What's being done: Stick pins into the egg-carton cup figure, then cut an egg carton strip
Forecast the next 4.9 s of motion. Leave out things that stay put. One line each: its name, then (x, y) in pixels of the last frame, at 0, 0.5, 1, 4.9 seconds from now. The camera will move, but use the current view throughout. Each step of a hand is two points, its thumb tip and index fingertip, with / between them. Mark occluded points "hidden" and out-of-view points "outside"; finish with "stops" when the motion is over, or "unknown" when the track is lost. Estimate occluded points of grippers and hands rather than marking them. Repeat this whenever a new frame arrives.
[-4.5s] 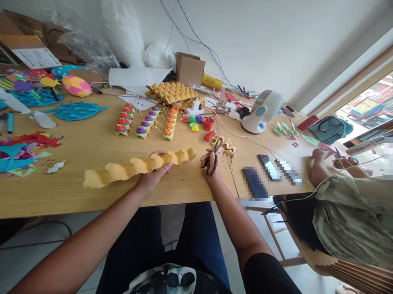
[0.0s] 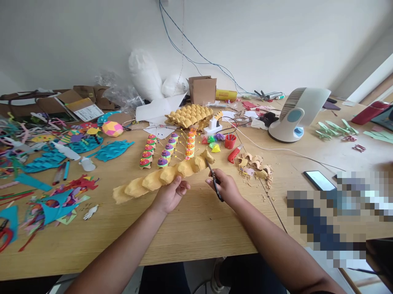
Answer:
yellow egg carton strip: (165, 176) (163, 175) (163, 175) (150, 188)
left hand: (181, 176)/(181, 180) (180, 177)/(182, 172) (179, 176)/(181, 170) (183, 185)/(182, 174)

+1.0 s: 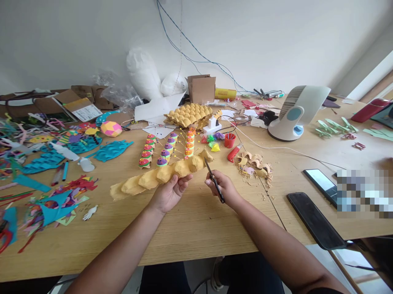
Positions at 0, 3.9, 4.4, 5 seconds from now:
yellow egg carton strip: (162, 175) (149, 187) (149, 182) (153, 181)
left hand: (178, 175)/(181, 170) (182, 184)/(181, 173) (180, 183)/(181, 175) (181, 184)/(183, 177)

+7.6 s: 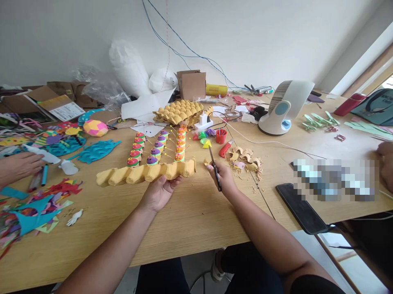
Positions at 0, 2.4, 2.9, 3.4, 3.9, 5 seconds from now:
yellow egg carton strip: (147, 173) (168, 183) stops
black-handled scissors: (215, 168) (246, 159) (210, 157) (199, 153) (194, 148) (186, 146)
small yellow egg carton piece: (207, 163) (234, 167) hidden hidden hidden hidden
left hand: (166, 175)/(170, 170) (185, 206)/(191, 195) (182, 204)/(190, 193) stops
right hand: (206, 166)/(210, 171) (241, 163)/(244, 160) (201, 157)/(208, 153) (197, 158)/(197, 150) (192, 152)/(190, 146) (185, 151)/(184, 147)

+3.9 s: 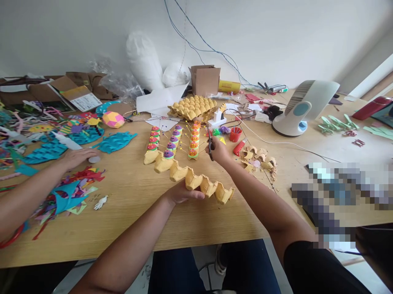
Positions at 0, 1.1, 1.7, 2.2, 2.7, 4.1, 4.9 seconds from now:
yellow egg carton strip: (187, 175) (188, 175) (187, 174) (180, 168) (164, 168) (157, 174) (163, 186)
black-handled scissors: (210, 145) (203, 142) (235, 151) (230, 168) (228, 172) stops
left hand: (203, 197)/(208, 187) (204, 197)/(209, 187) (204, 195)/(208, 185) (199, 183)/(202, 177) (191, 171)/(191, 166) (193, 179)/(187, 164) (200, 183)/(196, 166)
right hand: (207, 149)/(206, 143) (202, 147)/(201, 143) (224, 150)/(227, 150) (224, 164)/(222, 167) (219, 173)/(221, 173) (216, 177)/(217, 177) (217, 174)/(220, 174)

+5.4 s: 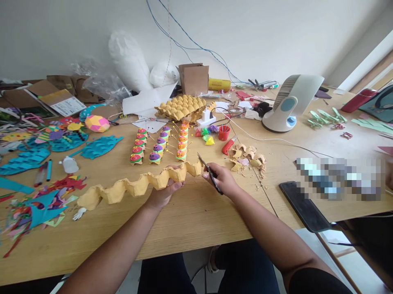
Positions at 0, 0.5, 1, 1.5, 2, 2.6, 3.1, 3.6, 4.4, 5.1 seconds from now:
yellow egg carton strip: (140, 185) (144, 174) (147, 170) (153, 169) (155, 167) (155, 168) (156, 166) (157, 163) (150, 172) (150, 173)
black-handled scissors: (211, 174) (210, 175) (214, 170) (209, 179) (210, 181) (210, 181) (209, 184) (209, 187) (208, 175) (216, 165)
left hand: (179, 183)/(176, 168) (174, 179)/(177, 170) (165, 174)/(174, 167) (167, 178)/(176, 174) (167, 178)/(176, 175) (167, 179)/(176, 175) (164, 176)/(172, 169) (163, 175)/(170, 170) (161, 174)/(172, 168) (178, 176)/(180, 174)
right hand: (201, 175)/(205, 175) (200, 178)/(205, 177) (204, 171)/(209, 174) (202, 182)/(201, 179) (203, 185)/(202, 184) (202, 186)/(203, 185) (202, 190)/(204, 188) (203, 196)/(207, 193) (197, 179)/(201, 171) (210, 164)/(212, 160)

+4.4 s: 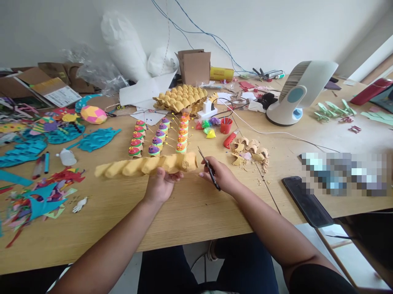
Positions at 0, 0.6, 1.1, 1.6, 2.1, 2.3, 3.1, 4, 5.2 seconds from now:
yellow egg carton strip: (148, 166) (148, 166) (125, 163) outside (24, 274) (42, 269) (28, 290) (131, 196) (141, 146)
black-handled scissors: (209, 169) (218, 159) (224, 157) (221, 162) (218, 168) (198, 191) (204, 169) (231, 166) (207, 175)
left hand: (159, 168)/(172, 162) (178, 170)/(180, 168) (164, 165)/(170, 164) (75, 235)/(103, 215) (99, 255)/(118, 232) (106, 251)/(123, 228) (93, 265)/(112, 242) (165, 203)/(175, 201) (165, 171)/(160, 154)
right hand: (198, 174)/(202, 165) (211, 158)/(214, 154) (215, 153)/(218, 151) unknown

